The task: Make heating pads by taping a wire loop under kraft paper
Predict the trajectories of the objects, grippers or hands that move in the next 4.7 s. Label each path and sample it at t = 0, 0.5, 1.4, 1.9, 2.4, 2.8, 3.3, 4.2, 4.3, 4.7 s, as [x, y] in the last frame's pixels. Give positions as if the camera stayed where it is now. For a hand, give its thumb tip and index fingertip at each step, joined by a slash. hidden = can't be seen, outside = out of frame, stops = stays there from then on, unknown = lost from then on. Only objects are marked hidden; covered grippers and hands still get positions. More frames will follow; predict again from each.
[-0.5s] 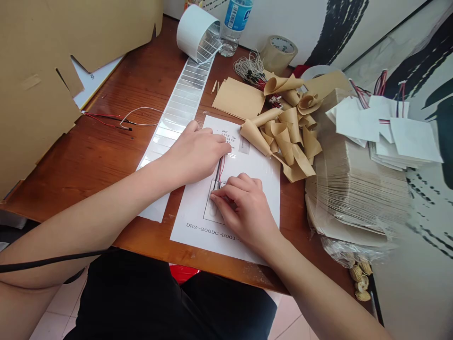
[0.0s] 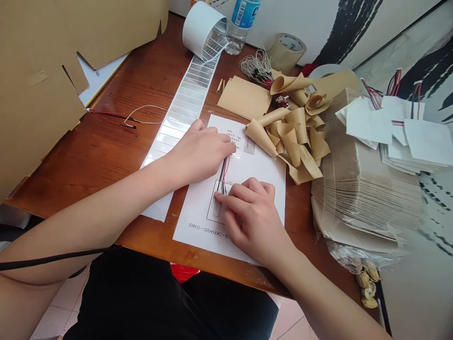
left hand: [217, 150]/[225, 158] [218, 150]/[226, 156] [224, 173]/[230, 153] [224, 171]/[230, 154] [223, 153]/[229, 155] [223, 155]/[229, 156] [225, 158]/[228, 155] [226, 157]/[227, 154] [226, 155]/[227, 155] [229, 149]/[226, 156]
right hand: [229, 204]/[214, 202] [228, 209]/[219, 216] [232, 204]/[218, 201] [235, 196]/[232, 197] [241, 205]/[242, 213] [245, 200]/[245, 207] [234, 203]/[230, 212] [229, 204]/[221, 211] stops

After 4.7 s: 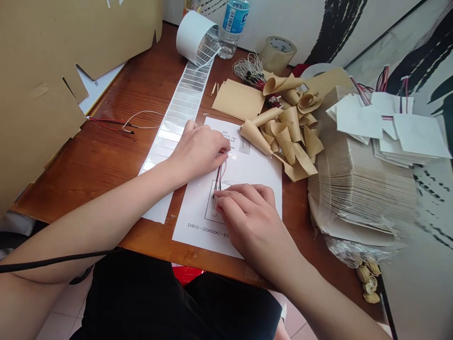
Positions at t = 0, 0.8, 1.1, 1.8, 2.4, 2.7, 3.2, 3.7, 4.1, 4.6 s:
kraft backing paper square: hidden hidden hidden hidden hidden [254, 187] [251, 188] [247, 193] stops
left hand: [224, 150]/[223, 156] [224, 157]/[223, 157] [224, 166]/[224, 155] [224, 177]/[225, 154] [222, 184]/[225, 157] [222, 184]/[225, 156] [220, 190]/[225, 159] [219, 195]/[227, 159] [219, 196]/[227, 157] [222, 190]/[225, 159]
right hand: [225, 204]/[220, 211] [225, 204]/[219, 211] [226, 204]/[220, 211] [226, 203]/[219, 210] [226, 204]/[221, 212] [223, 205]/[221, 215] [223, 206]/[220, 217] [228, 209]/[227, 215] [228, 210]/[224, 222] [224, 211]/[217, 221]

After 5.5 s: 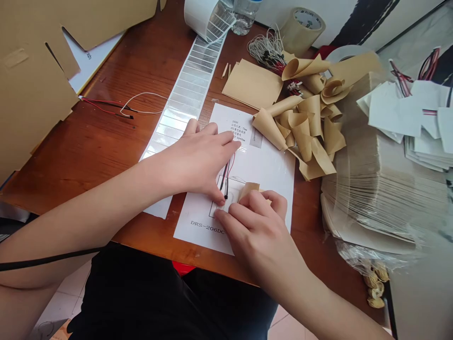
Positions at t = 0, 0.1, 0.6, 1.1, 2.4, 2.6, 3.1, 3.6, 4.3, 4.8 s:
right hand: [227, 211]/[221, 218] [228, 215]/[223, 222] [236, 214]/[231, 218] [227, 216]/[220, 219] [234, 219]/[223, 223] [236, 217]/[229, 225] [233, 211]/[233, 221] [234, 211]/[235, 222] [234, 213]/[235, 226] [228, 217]/[228, 229]

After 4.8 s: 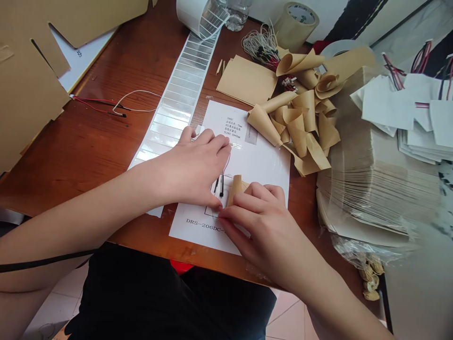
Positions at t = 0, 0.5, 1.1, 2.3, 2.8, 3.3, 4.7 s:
kraft backing paper square: [236, 190] [237, 189] [237, 188] [236, 187] [236, 187] [236, 187] [239, 203]
left hand: [218, 196]/[225, 154] [220, 191]/[225, 155] [217, 198]/[226, 154] [217, 202]/[225, 154] [219, 200]/[225, 153] [219, 206]/[227, 152] [218, 208]/[226, 153]
right hand: [223, 214]/[223, 226] [226, 210]/[223, 221] [224, 209]/[222, 220] [224, 204]/[223, 215] [227, 204]/[226, 215] [228, 202]/[227, 211] [236, 183]/[246, 204]

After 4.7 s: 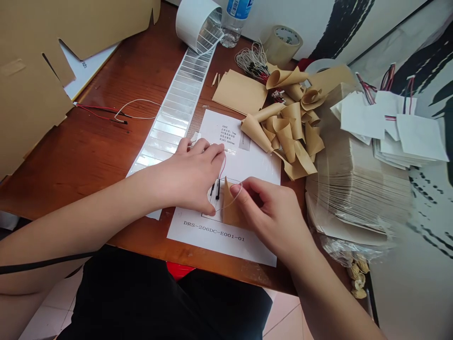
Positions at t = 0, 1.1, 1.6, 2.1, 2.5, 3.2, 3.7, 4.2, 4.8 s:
kraft backing paper square: [234, 205] [250, 209] [254, 210] [257, 212] [286, 201] [256, 212] [247, 213] [249, 220] [249, 220]
right hand: [231, 186]/[241, 206] [253, 205]/[266, 210] [264, 206]/[272, 212] [269, 200]/[266, 210] [235, 189]/[231, 195] [253, 204]/[262, 201] [252, 212]/[259, 208] [241, 198]/[237, 195] [236, 194]/[228, 198]

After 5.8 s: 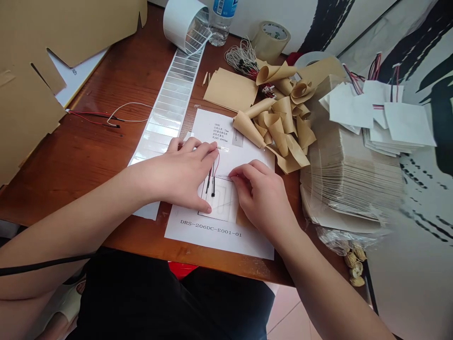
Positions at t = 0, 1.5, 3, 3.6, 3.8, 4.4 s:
left hand: [212, 209]/[217, 153] [210, 160]/[216, 166] [211, 170]/[212, 175] [208, 166]/[210, 174] stops
right hand: [236, 176]/[229, 181] [229, 178]/[232, 181] [212, 195]/[220, 202] [215, 195]/[220, 203] [214, 192]/[220, 199] [213, 191]/[220, 194]

